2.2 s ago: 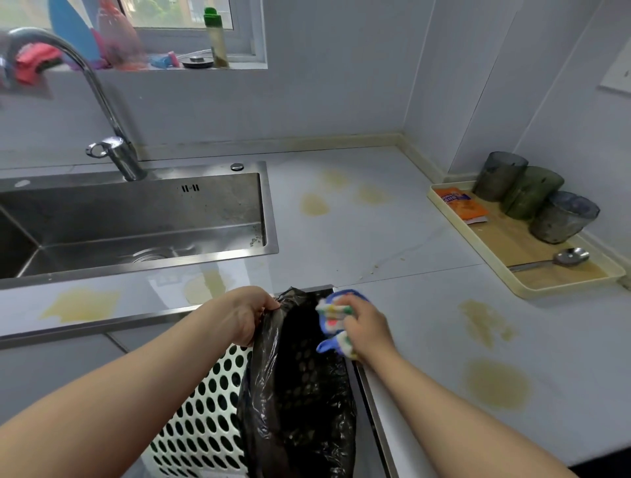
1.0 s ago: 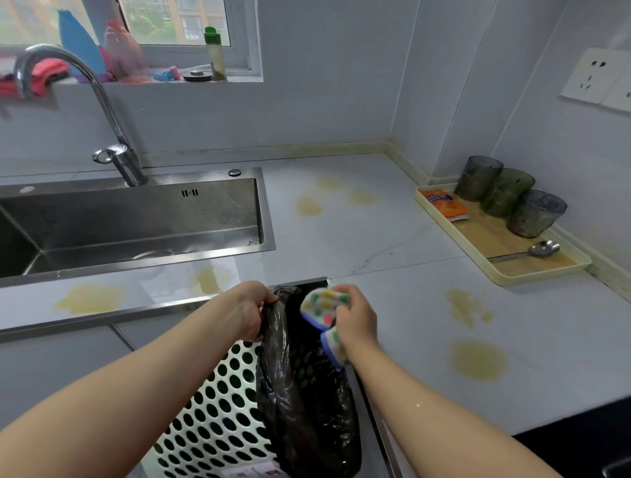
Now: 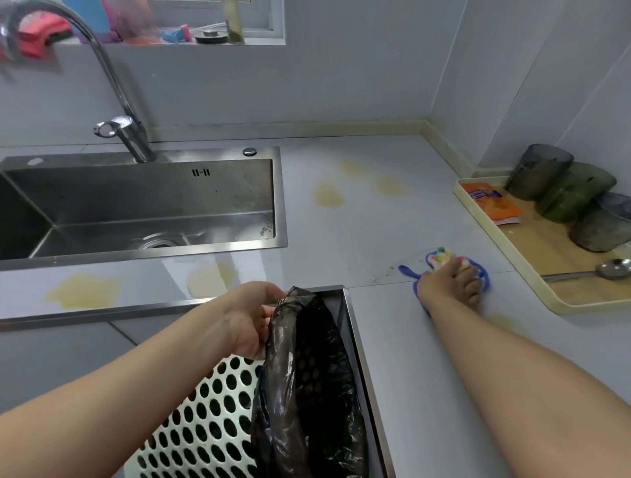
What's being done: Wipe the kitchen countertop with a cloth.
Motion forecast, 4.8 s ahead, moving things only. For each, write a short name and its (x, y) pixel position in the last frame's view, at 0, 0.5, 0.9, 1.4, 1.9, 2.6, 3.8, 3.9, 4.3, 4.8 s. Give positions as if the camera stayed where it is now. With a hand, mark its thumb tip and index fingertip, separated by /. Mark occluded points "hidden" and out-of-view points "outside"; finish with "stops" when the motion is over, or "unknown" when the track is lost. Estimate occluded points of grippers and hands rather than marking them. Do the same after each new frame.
perforated trash bin with black bag: (261, 399) (260, 388) (249, 405) (242, 423) (241, 432) outside hidden hidden hidden hidden
polka-dot cloth with blue trim: (446, 269) (346, 293) (341, 324) (327, 323) (301, 366) outside hidden hidden hidden hidden
left hand: (292, 305)/(293, 314) (290, 302)/(290, 311) (279, 311)/(273, 320) (266, 340)/(262, 351) (269, 341)/(268, 356) outside/(147, 476) unknown
right hand: (431, 270)/(461, 257) (360, 278)/(344, 276) (356, 301)/(341, 303) (341, 318)/(331, 300) (318, 362)/(313, 340) (249, 464)/outside unknown

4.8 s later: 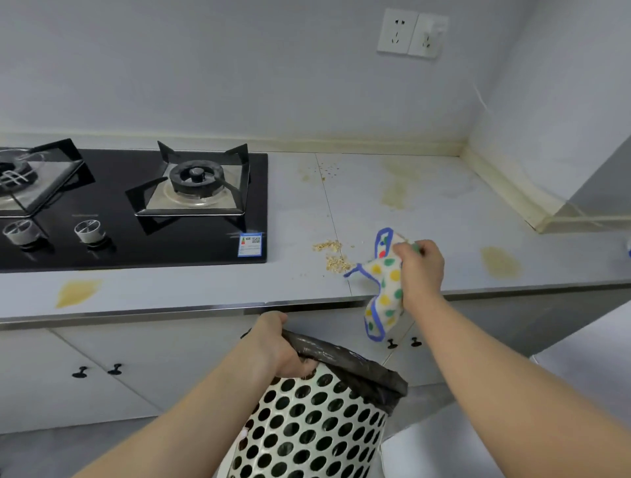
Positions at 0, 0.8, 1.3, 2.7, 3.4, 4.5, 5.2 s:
perforated trash bin with black bag: (314, 414) (322, 397) (276, 410) (262, 413) (271, 410) (279, 364) (275, 413)
polka-dot cloth with blue trim: (384, 282) (380, 244) (294, 303) (302, 236) (286, 289) (345, 212) (272, 308)
left hand: (298, 315)/(301, 333) (277, 312)/(283, 322) (235, 310)/(245, 321) (232, 310)/(237, 318) (248, 316)/(248, 320) (247, 300)/(248, 308) (240, 330)/(242, 338)
right hand: (396, 247)/(407, 252) (354, 239)/(352, 230) (281, 293)/(272, 302) (308, 220)/(300, 212) (298, 273)/(285, 261) (350, 217)/(352, 198) (284, 301)/(264, 303)

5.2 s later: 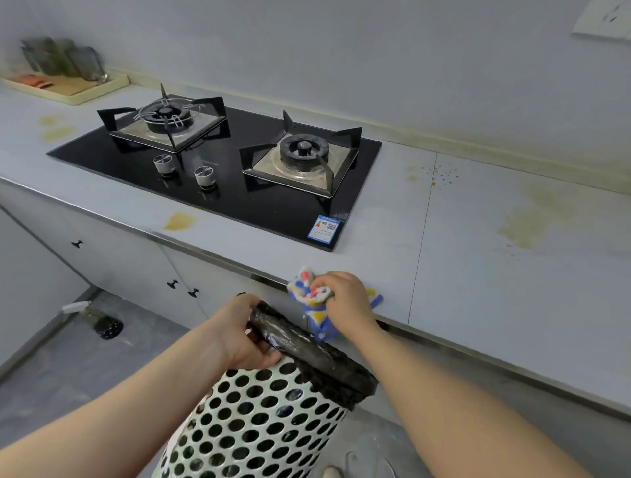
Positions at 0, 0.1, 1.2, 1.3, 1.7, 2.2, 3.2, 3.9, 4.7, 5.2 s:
perforated trash bin with black bag: (271, 404) (253, 414) (225, 421) (215, 419) (150, 415) outside outside outside outside outside
polka-dot cloth with blue trim: (315, 301) (299, 317) (309, 293) (273, 310) (238, 340) (78, 350) outside outside outside outside
left hand: (274, 309)/(271, 317) (269, 314)/(270, 325) (231, 312)/(236, 324) (223, 315)/(228, 327) (149, 336)/(143, 352) outside outside outside outside outside
right hand: (328, 299)/(310, 292) (312, 320)/(291, 315) (326, 300)/(319, 269) (292, 312)/(276, 286) (240, 320)/(242, 303) (83, 331)/(87, 312) outside outside outside outside

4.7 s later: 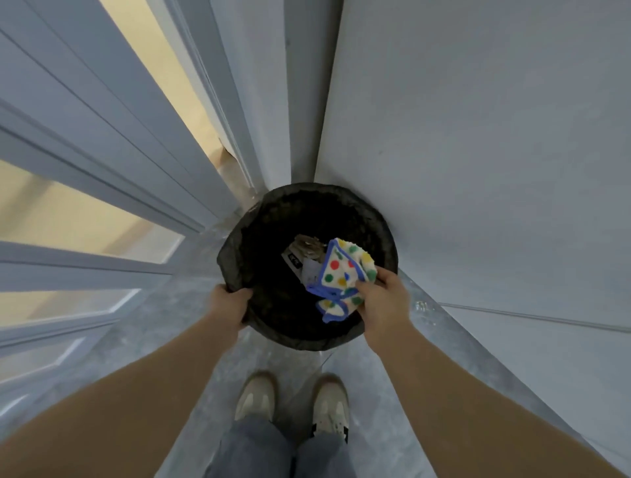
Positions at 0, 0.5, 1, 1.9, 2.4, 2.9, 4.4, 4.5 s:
perforated trash bin with black bag: (308, 266) (290, 301) stops
polka-dot cloth with blue trim: (341, 278) (311, 294) (306, 330) hidden hidden hidden hidden hidden
left hand: (250, 290)/(244, 286) (314, 240)/(301, 239) (265, 225)/(267, 226) unknown
right hand: (353, 281)/(360, 270) (323, 294)/(334, 285) (346, 324)/(418, 357) unknown

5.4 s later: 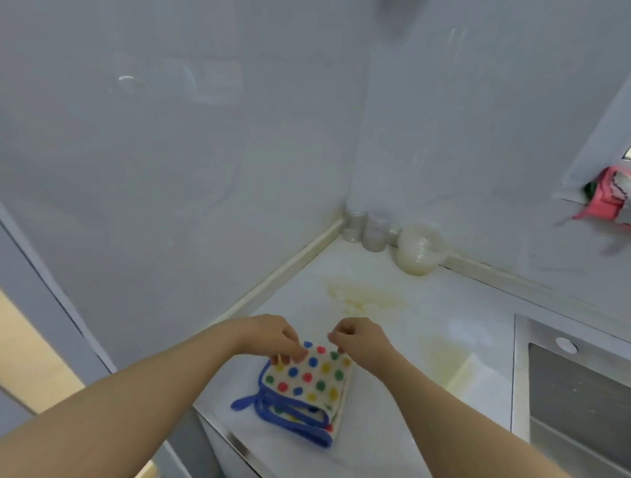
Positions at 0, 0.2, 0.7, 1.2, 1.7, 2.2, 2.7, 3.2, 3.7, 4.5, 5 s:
polka-dot cloth with blue trim: (306, 386) (288, 389) (335, 346) (351, 328) (348, 310) (320, 313) (337, 306) (366, 282) (352, 271) (345, 259) (374, 260)
left hand: (304, 352)/(299, 364) (275, 323)/(286, 314) (277, 339)/(281, 307) (317, 305)/(303, 284) (313, 306)/(303, 290) (291, 302)/(288, 288) (295, 312)/(291, 312) (301, 306)/(293, 303) (303, 308)/(290, 296) (307, 314)/(291, 300) (309, 302)/(292, 283)
right hand: (331, 331)/(329, 341) (283, 363)/(282, 340) (320, 347)/(336, 337) (339, 329)/(351, 327) (334, 309)/(347, 305) (305, 322)/(312, 321) (321, 300)/(327, 292) (353, 279)/(362, 265) (340, 265)/(352, 254) (333, 254)/(345, 242) (361, 257)/(384, 251)

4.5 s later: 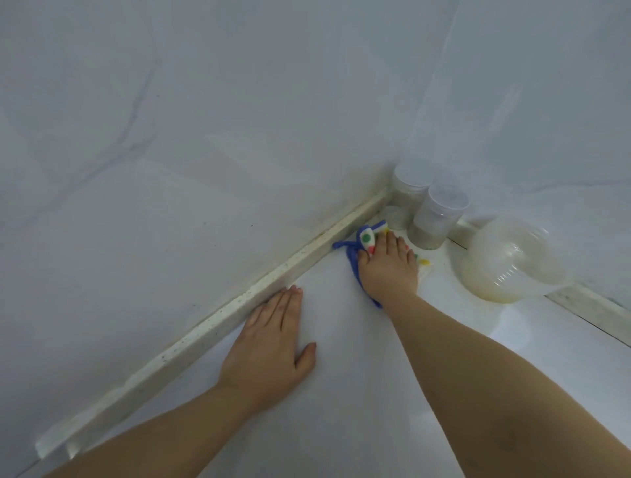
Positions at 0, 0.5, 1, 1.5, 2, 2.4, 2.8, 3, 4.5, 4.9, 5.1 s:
polka-dot cloth with blue trim: (380, 256) (425, 264) (378, 287) (364, 271) (414, 347) (532, 393) (612, 424) (544, 406) outside outside (294, 469)
left hand: (308, 349)/(291, 313) (313, 338)/(293, 292) (309, 351)/(291, 326) (307, 350)/(290, 325) (308, 348)/(306, 325) (419, 391)/(411, 320) (425, 402)/(415, 330) (425, 401)/(414, 331) (344, 446)/(352, 382) outside/(279, 368) (219, 441)/(237, 386)
right hand: (363, 249)/(384, 230) (406, 257)/(442, 251) (361, 278)/(374, 254) (345, 264)/(362, 241) (396, 339)/(418, 308) (516, 376)/(544, 355) (599, 402)/(602, 370) (528, 388)/(534, 354) outside outside/(335, 462) (259, 468)/(284, 465)

